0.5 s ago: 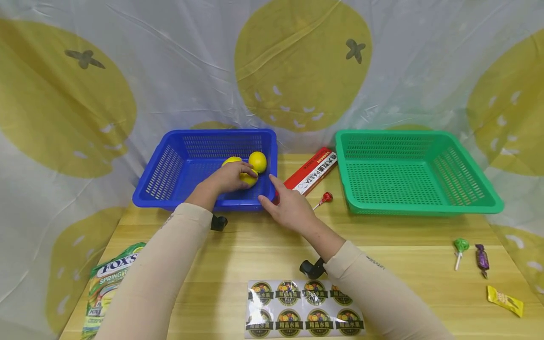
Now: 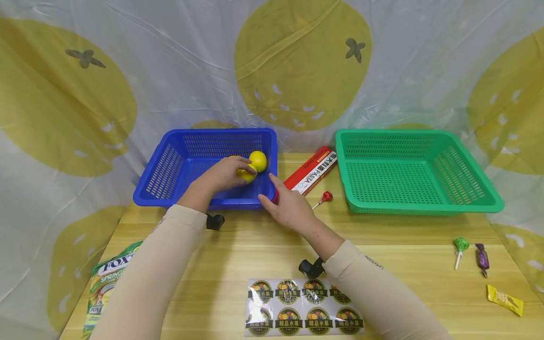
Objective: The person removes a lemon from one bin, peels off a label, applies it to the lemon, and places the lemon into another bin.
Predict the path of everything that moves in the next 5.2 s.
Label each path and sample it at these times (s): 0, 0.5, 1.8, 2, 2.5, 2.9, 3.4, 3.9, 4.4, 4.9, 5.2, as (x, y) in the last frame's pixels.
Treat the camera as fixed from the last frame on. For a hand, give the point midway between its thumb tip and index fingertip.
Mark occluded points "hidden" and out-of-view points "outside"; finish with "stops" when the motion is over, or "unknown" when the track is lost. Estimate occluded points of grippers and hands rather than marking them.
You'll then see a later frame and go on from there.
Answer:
yellow lemon: (246, 173) (237, 165) (293, 236) (300, 230) (302, 235) (302, 235) (320, 236) stops
round black and gold fruit label: (340, 295) (340, 295) (340, 295) (340, 295) (340, 295) (340, 295) (340, 295) (340, 295) (340, 295) (341, 278) (341, 278)
left hand: (245, 178) (237, 171) (293, 239) (302, 235) (305, 236) (303, 237) (285, 247) (271, 287) stops
right hand: (259, 186) (259, 186) (329, 261) (334, 275) (334, 288) (334, 288) (334, 288) (334, 286) (336, 279) stops

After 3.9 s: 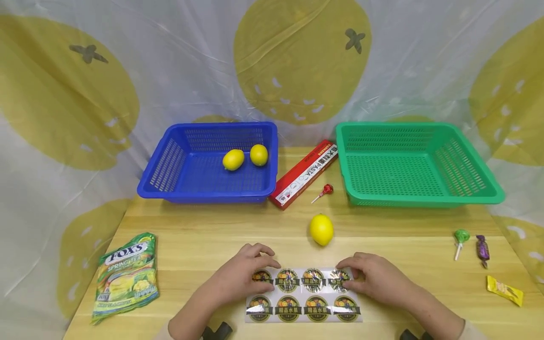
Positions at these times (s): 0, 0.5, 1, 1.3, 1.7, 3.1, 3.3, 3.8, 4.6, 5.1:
yellow lemon: (321, 230) (321, 230) (321, 230) (321, 230) (321, 230) (321, 230) (321, 230) (321, 230) (318, 225) (308, 206)
round black and gold fruit label: (340, 280) (340, 280) (341, 270) (341, 269) (345, 273) (319, 235) (322, 226) (324, 220) (320, 217) (308, 204)
left hand: (272, 279) (276, 279) (273, 278) (272, 278) (271, 278) (304, 237) (306, 228) (307, 220) (302, 218) (292, 208)
right hand: (334, 278) (337, 271) (337, 269) (338, 270) (343, 269) (323, 240) (325, 230) (325, 221) (322, 219) (314, 208)

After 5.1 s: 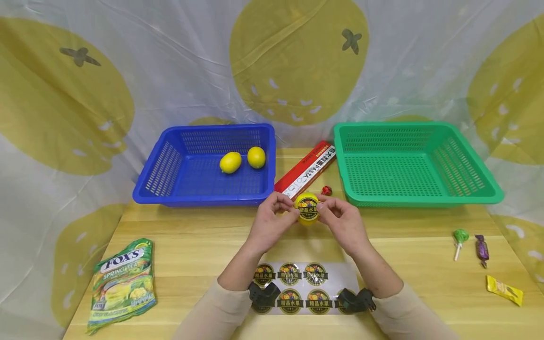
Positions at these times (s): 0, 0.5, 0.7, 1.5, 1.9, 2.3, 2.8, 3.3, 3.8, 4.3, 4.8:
round black and gold fruit label: (308, 209) (304, 205) (303, 205) (301, 206) (310, 213) (312, 218) (300, 223) (298, 219) (304, 214) stops
left hand: (291, 210) (287, 206) (287, 207) (293, 202) (302, 209) (303, 210) (297, 203) stops
right hand: (313, 210) (310, 207) (309, 207) (306, 208) (306, 200) (312, 205) (300, 208) (299, 209) (305, 204) stops

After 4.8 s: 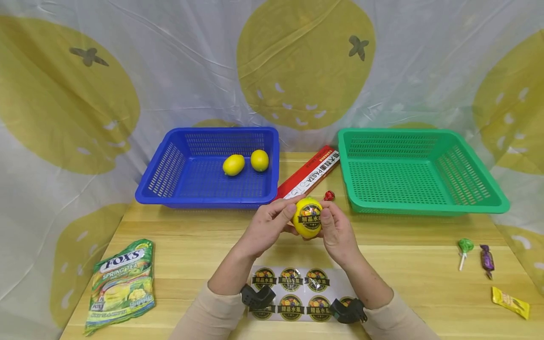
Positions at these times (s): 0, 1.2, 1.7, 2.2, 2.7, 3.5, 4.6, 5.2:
round black and gold fruit label: (310, 217) (300, 222) (307, 216) (304, 215) (304, 217) (296, 217) (305, 216) (307, 218)
left hand: (298, 204) (303, 219) (302, 215) (298, 211) (294, 208) (289, 202) (305, 219) (305, 219)
right hand: (309, 208) (302, 212) (306, 209) (302, 207) (296, 214) (292, 219) (322, 211) (414, 201)

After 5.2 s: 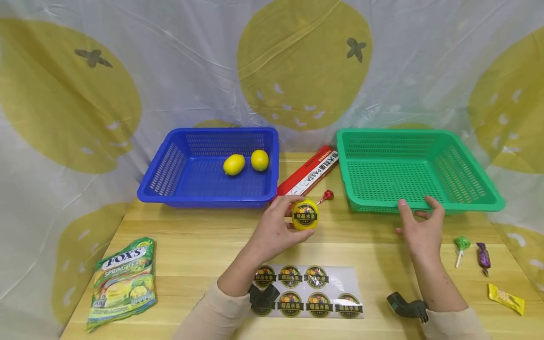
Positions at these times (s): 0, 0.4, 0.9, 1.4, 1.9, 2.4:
yellow lemon: (304, 214) (321, 197) (368, 176) (375, 182) (370, 191) (374, 181)
round black and gold fruit label: (306, 215) (322, 196) (371, 175) (378, 182) (370, 189) (378, 178)
left hand: (304, 217) (320, 200) (366, 179) (372, 186) (371, 186) (334, 200)

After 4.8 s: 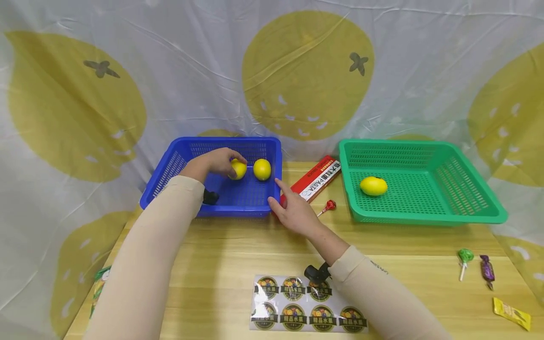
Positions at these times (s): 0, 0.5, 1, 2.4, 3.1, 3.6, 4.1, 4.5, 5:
yellow lemon: (237, 169) (236, 158) (241, 180) (309, 260) stops
round black and gold fruit label: (320, 290) (320, 290) (320, 290) (320, 290) (320, 290) (321, 289) (324, 294) (324, 288) (315, 270)
left hand: (235, 170) (234, 162) (239, 188) (311, 260) (286, 274) (279, 296) (278, 296) (279, 295) (299, 274)
right hand: (266, 190) (266, 189) (267, 189) (315, 289) (316, 290) (316, 291) (324, 294) (328, 294) (316, 280)

